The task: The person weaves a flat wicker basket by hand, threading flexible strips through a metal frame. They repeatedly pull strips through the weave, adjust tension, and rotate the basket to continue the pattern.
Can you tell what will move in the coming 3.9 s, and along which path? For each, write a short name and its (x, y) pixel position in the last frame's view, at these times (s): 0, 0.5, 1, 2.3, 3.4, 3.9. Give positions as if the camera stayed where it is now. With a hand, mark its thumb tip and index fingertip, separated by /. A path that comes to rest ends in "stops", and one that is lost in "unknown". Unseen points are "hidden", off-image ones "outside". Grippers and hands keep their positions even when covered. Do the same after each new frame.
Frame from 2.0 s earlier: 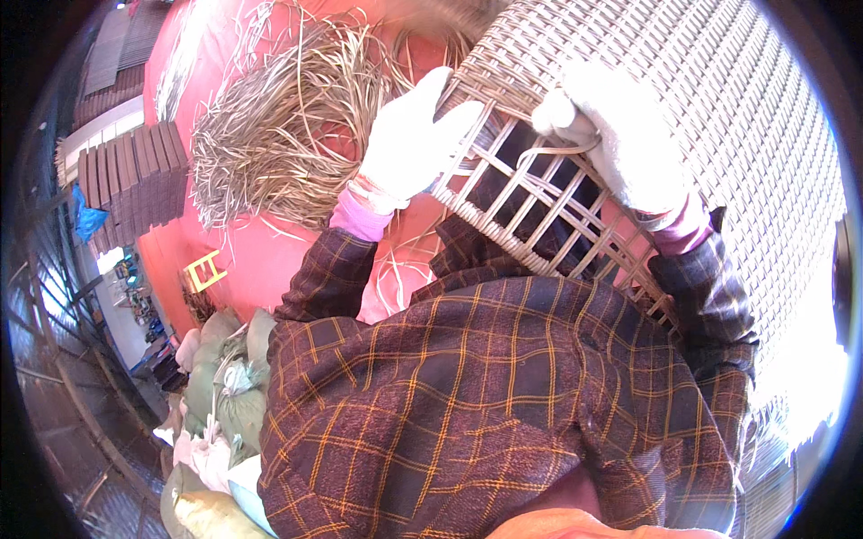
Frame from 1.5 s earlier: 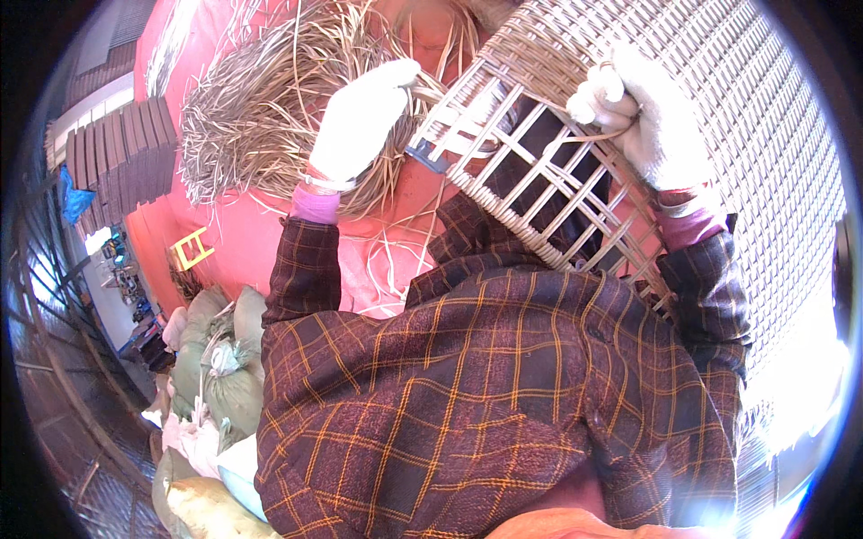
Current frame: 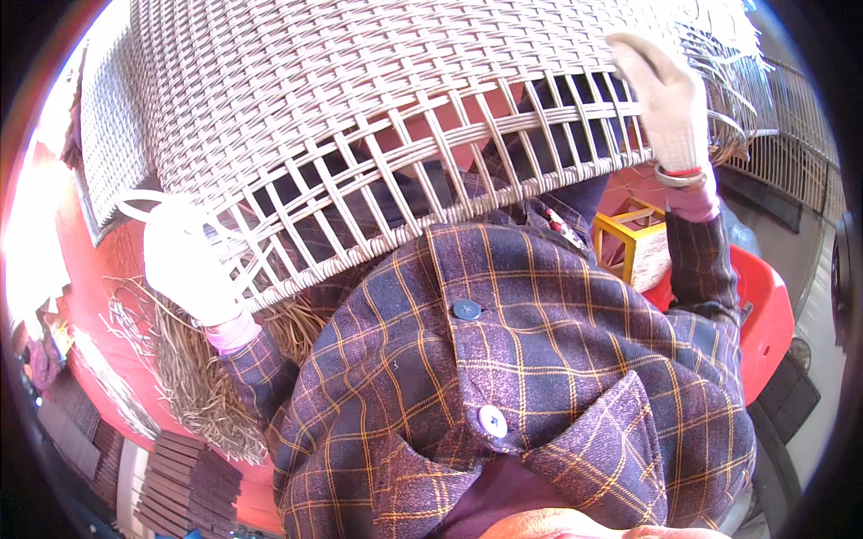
woven wicker panel on metal frame: (364, 61) (462, 9) (474, 0) (455, 8) outside outside
flat wicker strip: (135, 202) (147, 200) (172, 178) (520, 113) (539, 104) (533, 106)
left hand: (189, 212)/(178, 192) (171, 217)/(167, 203) (175, 210)/(173, 200) (171, 209)/(176, 198) stops
right hand: (620, 62)/(614, 46) (699, 113)/(698, 102) (702, 98)/(704, 103) (711, 113)/(710, 102) (729, 120)/(730, 110) (716, 113)/(714, 103)

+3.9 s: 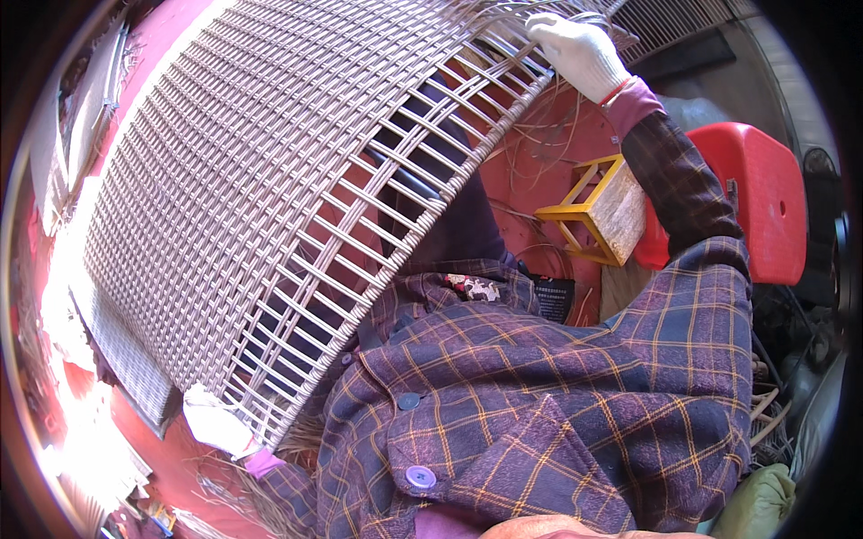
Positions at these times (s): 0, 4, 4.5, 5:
woven wicker panel on metal frame: (256, 155) (276, 259) (275, 241) (232, 246)
flat wicker strip: (357, 209) (333, 259) (272, 318) hidden
left hand: (193, 398)/(197, 386) (281, 321)/(275, 315) (218, 370)/(206, 360) (261, 408)/(248, 390)

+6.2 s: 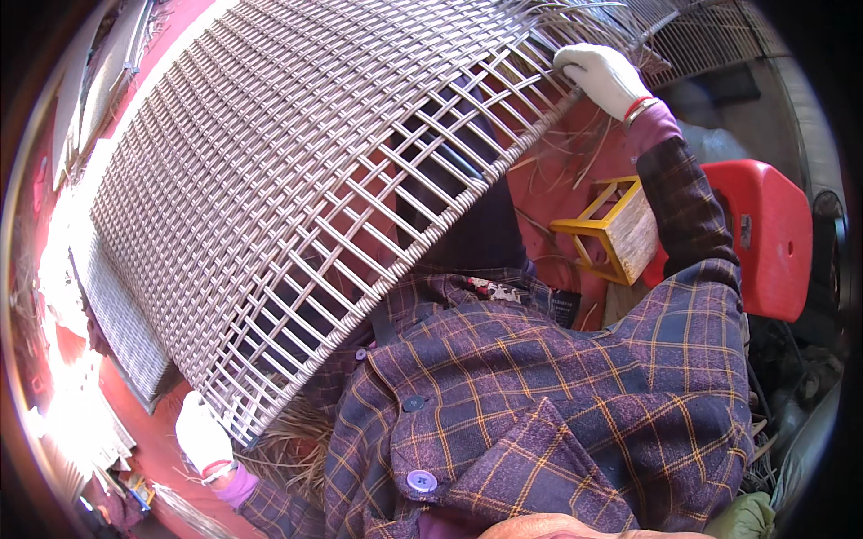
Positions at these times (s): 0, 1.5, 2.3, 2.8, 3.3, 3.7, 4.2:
woven wicker panel on metal frame: (283, 148) (267, 168) (190, 291) (170, 295) (149, 281) (145, 285) (142, 373)
left hand: (196, 402)/(193, 393) (348, 210)/(347, 201) (244, 342)/(223, 321) (233, 334)/(215, 319) (221, 340)/(202, 323) (204, 354)/(221, 337) (219, 379)/(226, 361)
right hand: (569, 68)/(560, 59) (447, 101)/(436, 94) (307, 212)/(290, 209) (273, 241)/(255, 246) (280, 234)/(254, 247) (271, 243)/(244, 260) (209, 370)/(198, 375)

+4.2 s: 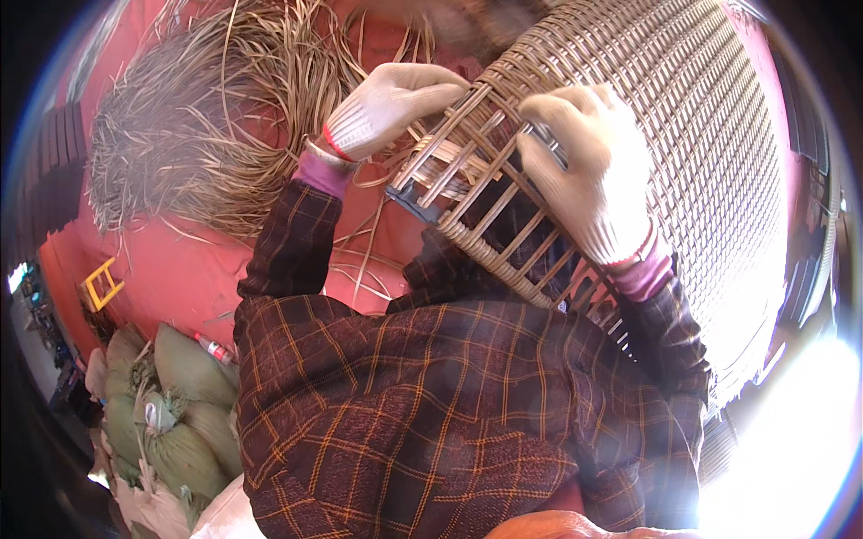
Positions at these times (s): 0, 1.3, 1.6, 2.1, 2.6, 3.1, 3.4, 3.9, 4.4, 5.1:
woven wicker panel on metal frame: (667, 141) (658, 148) (704, 191) (739, 272) (739, 272) (739, 272) (739, 272) (739, 272) (739, 272) (730, 247)
flat wicker strip: (461, 97) (463, 90) (436, 78) (440, 318) (603, 42) (494, 303) (637, 52) (677, 100) (627, 118) (516, 103)
left hand: (457, 88)/(466, 92) (442, 79)/(438, 79) (396, 41)/(411, 60) (580, 148)/(607, 132) outside/(454, 7) (686, 146)/(712, 127) outside (632, 53)/(667, 50) (578, 86)/(594, 74) (429, 78)/(473, 72)
right hand: (538, 133)/(536, 113) (514, 101)/(514, 82) (534, 103)/(524, 97) (649, 200)/(622, 185) (787, 265)/(791, 259) (669, 149)/(649, 122) (734, 152)/(730, 136) (681, 148)/(660, 130) (649, 152)/(636, 139) (574, 165)/(543, 141)

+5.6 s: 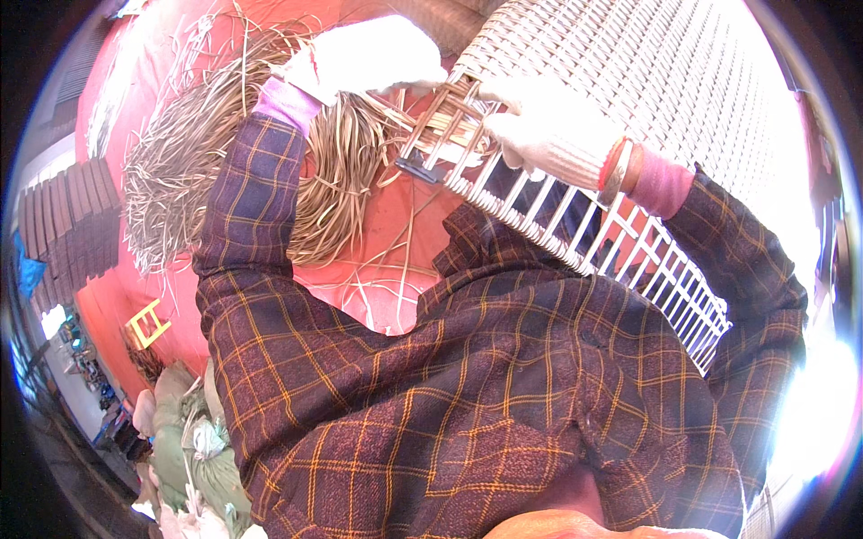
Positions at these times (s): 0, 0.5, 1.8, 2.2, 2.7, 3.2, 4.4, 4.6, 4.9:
woven wicker panel on metal frame: (647, 108) (653, 112) (672, 143) (697, 159) (675, 162) (663, 165) (676, 188) (679, 184) (704, 206)
flat wicker strip: (461, 92) (460, 86) (506, 133) (529, 124) (558, 172) (539, 162) (585, 193) (582, 187) (607, 198)
left hand: (420, 75)/(433, 70) (431, 86)/(431, 81) (492, 121)/(499, 117) (498, 109)/(532, 88) (544, 148)/(544, 136) (530, 151)/(537, 141) (553, 176)/(588, 173) (552, 171)/(582, 162) (590, 172)/(631, 166)
right hand: (491, 123)/(480, 102) (476, 95)/(485, 95) (530, 135)/(519, 153) (541, 122)/(546, 137) (586, 174)/(562, 152) (550, 159)/(546, 168) (596, 213)/(581, 186) (601, 193)/(580, 179) (624, 193)/(611, 191)

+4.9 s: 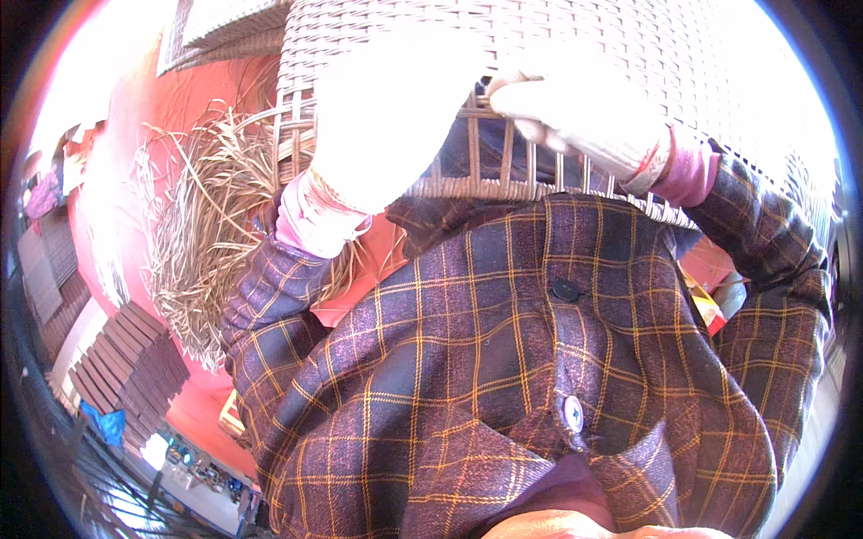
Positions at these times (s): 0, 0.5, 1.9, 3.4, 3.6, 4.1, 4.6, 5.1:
woven wicker panel on metal frame: (533, 47) (545, 52) (556, 52) (563, 49) (562, 50) (595, 59) (598, 35) outside
flat wicker strip: (483, 110) (527, 121) (541, 118) (536, 109) (542, 112) (599, 92) (593, 108) (596, 122)
left hand: (443, 99)/(474, 64) (468, 121)/(489, 98) (484, 120)/(505, 100) (490, 105)/(508, 88) (503, 108)/(523, 90) (536, 85)/(579, 64) (564, 128)/(578, 112) (583, 131)/(577, 117)
right hand: (498, 92)/(497, 97) (566, 131)/(548, 130) (578, 141)/(552, 134) (574, 118)/(564, 100) (571, 124)/(558, 125) (635, 82)/(630, 96) (608, 134)/(601, 149) (612, 127)/(613, 146)

